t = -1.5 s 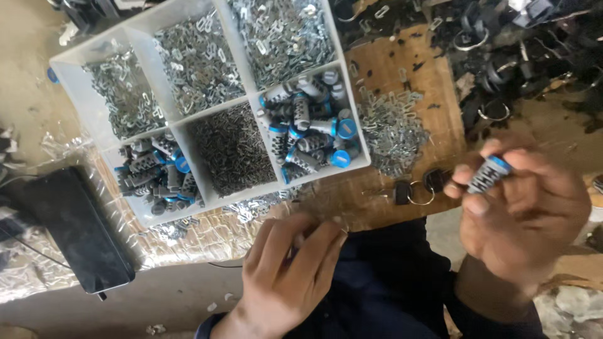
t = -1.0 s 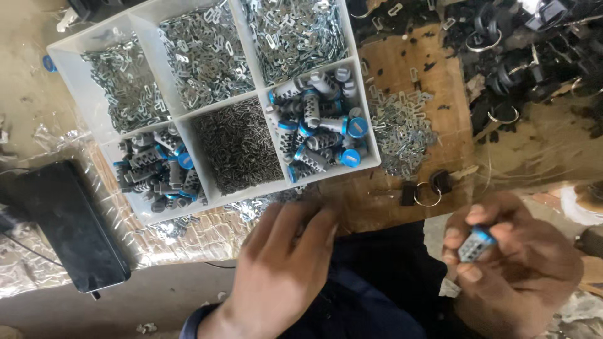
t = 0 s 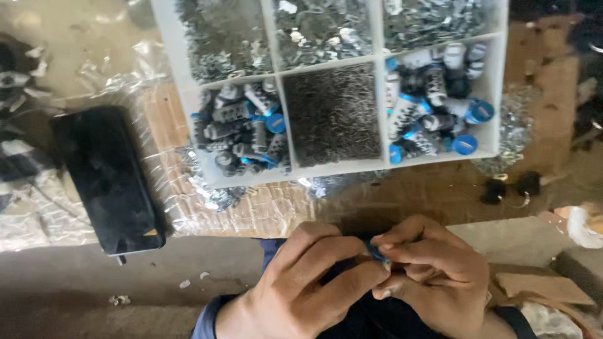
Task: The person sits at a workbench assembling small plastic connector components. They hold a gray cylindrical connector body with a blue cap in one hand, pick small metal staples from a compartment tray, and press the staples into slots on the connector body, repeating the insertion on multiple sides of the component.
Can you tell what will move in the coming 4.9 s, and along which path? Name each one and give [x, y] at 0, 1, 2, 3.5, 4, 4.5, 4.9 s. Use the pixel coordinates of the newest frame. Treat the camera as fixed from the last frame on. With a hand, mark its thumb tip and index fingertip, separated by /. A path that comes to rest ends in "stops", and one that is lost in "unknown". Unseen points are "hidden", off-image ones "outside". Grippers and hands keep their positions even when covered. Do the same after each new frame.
gray cylinder with blue cap: [379, 255] [389, 273] [467, 294] [332, 275] [355, 280] [349, 291] [356, 281]
left hand: [365, 279]/[370, 265] [307, 267]/[303, 265] [461, 228]/[453, 184] [272, 237]/[247, 210] [291, 236]/[250, 198] [294, 244]/[256, 203] [286, 248]/[282, 241]
right hand: [387, 277]/[388, 246] [384, 293]/[391, 245] [458, 312]/[475, 270] [335, 298]/[329, 257] [351, 304]/[351, 253] [347, 312]/[348, 273] [353, 308]/[354, 265]

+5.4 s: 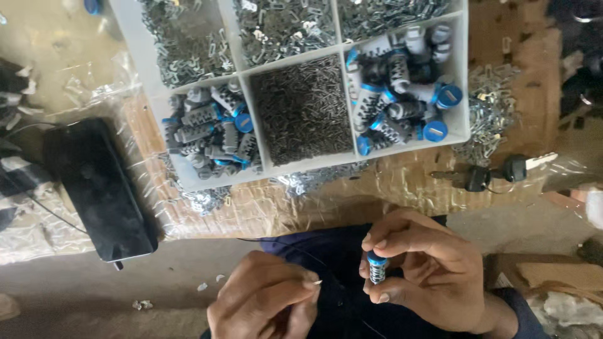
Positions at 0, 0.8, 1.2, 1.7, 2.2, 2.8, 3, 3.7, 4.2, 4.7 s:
gray cylinder with blue cap: [377, 267] [374, 264] [383, 267] [365, 261] [358, 266] [351, 262] [355, 255] [523, 227] [357, 248] [348, 312]
black-headed keys on a ring: [497, 176] [497, 176] [497, 176] [497, 176] [497, 176] [497, 176] [497, 176] [478, 202] [299, 264] hidden
left hand: [319, 270]/[307, 273] [343, 256]/[335, 240] [314, 236]/[319, 206] [344, 278]/[343, 274] [277, 247]/[253, 224] [325, 291]/[325, 284] [341, 282]/[348, 271] [468, 247]/[463, 225] [316, 263]/[301, 252] outside/[391, 314]
right hand: [377, 292]/[378, 244] [376, 281]/[376, 244] [380, 288]/[384, 248] [368, 276]/[365, 242] [363, 289]/[355, 240] [360, 284]/[356, 241] [354, 275]/[354, 239] [531, 233]/[540, 211] [372, 252]/[367, 233] [362, 325]/[364, 286]

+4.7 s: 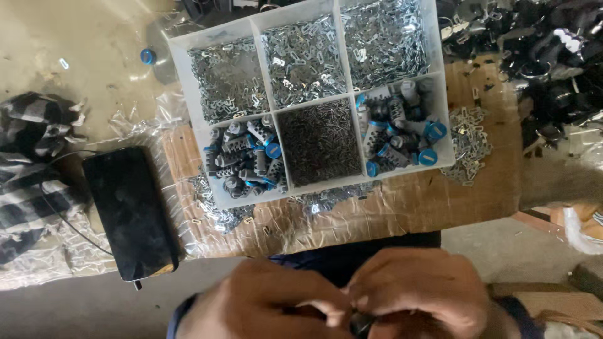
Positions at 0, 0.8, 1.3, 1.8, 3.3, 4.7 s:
gray cylinder with blue cap: hidden [375, 85] [367, 120] [366, 123] [368, 118] [357, 150]
left hand: [400, 328]/[402, 304] [327, 144]/[319, 135] [331, 147]/[331, 123] [334, 144]/[326, 115] [348, 156]/[335, 139] [332, 159]/[306, 148]
right hand: [374, 330]/[374, 293] [373, 107]/[366, 70] [371, 146]/[372, 104] [368, 141]/[376, 100] [372, 136]/[381, 87] [358, 174]/[369, 135]

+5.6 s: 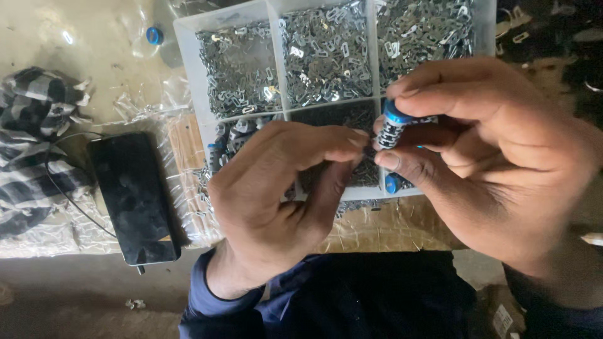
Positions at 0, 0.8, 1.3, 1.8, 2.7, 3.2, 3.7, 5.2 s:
gray cylinder with blue cap: [392, 127] [401, 114] [392, 127] [385, 153] [390, 133] [392, 165] [402, 116] [385, 150]
left hand: [359, 149]/[350, 135] [356, 153]/[361, 135] [356, 156]/[338, 138] [349, 155]/[325, 131] [357, 148]/[330, 130] [351, 172]/[315, 156] [358, 148]/[350, 126] [358, 159]/[327, 146]
right hand: [394, 146]/[408, 98] [402, 143]/[419, 83] [399, 150]/[409, 98] [393, 170]/[408, 127] [397, 156]/[413, 107] [376, 181]/[404, 147] [402, 139]/[425, 79] [388, 168]/[402, 125]

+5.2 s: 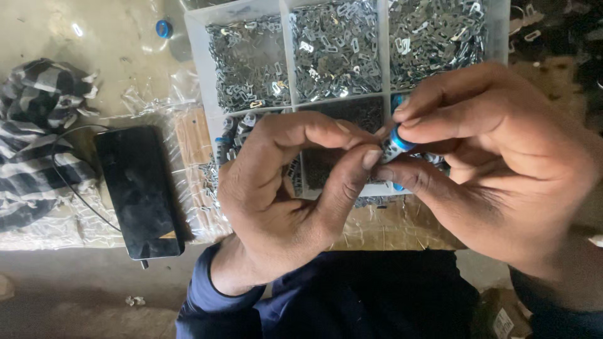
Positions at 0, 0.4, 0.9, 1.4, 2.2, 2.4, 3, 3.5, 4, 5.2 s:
gray cylinder with blue cap: [394, 147] [394, 148] [396, 154] [511, 124] [472, 276] [486, 278] outside [578, 256] [387, 310] [394, 292]
black-headed keys on a ring: hidden hidden hidden hidden hidden outside [599, 230] [536, 211] stops
left hand: [367, 154]/[336, 141] [360, 156]/[330, 138] [369, 169]/[338, 150] [362, 220]/[371, 209] outside [583, 273]/[544, 246] [533, 262]/[567, 242] [382, 249]/[402, 239] [286, 255]/[280, 244] [383, 308]/[399, 307]
right hand: [396, 164]/[411, 121] [397, 164]/[415, 121] [397, 161]/[422, 132] [495, 162]/[557, 101] [459, 291]/[485, 271] [474, 292]/[505, 272] outside [553, 273]/outside [381, 329]/[387, 286] [398, 313]/[398, 284]

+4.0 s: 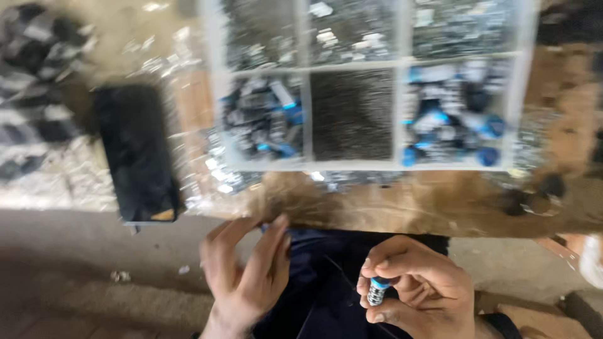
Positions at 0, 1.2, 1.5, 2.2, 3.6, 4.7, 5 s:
gray cylinder with blue cap: [378, 291] [385, 276] [400, 309] [486, 292] [420, 271] [427, 292] [418, 287]
left hand: [281, 232]/[277, 219] [374, 288]/[391, 286] [422, 320]/[431, 278] [459, 228]/[480, 182] [426, 277]/[437, 270] [350, 239]/[359, 217] [345, 239]/[358, 229]
right hand: [370, 310]/[380, 268] [388, 296]/[390, 268] [404, 325]/[395, 305] [478, 314]/[497, 284] [417, 293]/[429, 261] [417, 311]/[437, 281] [416, 305]/[433, 272]

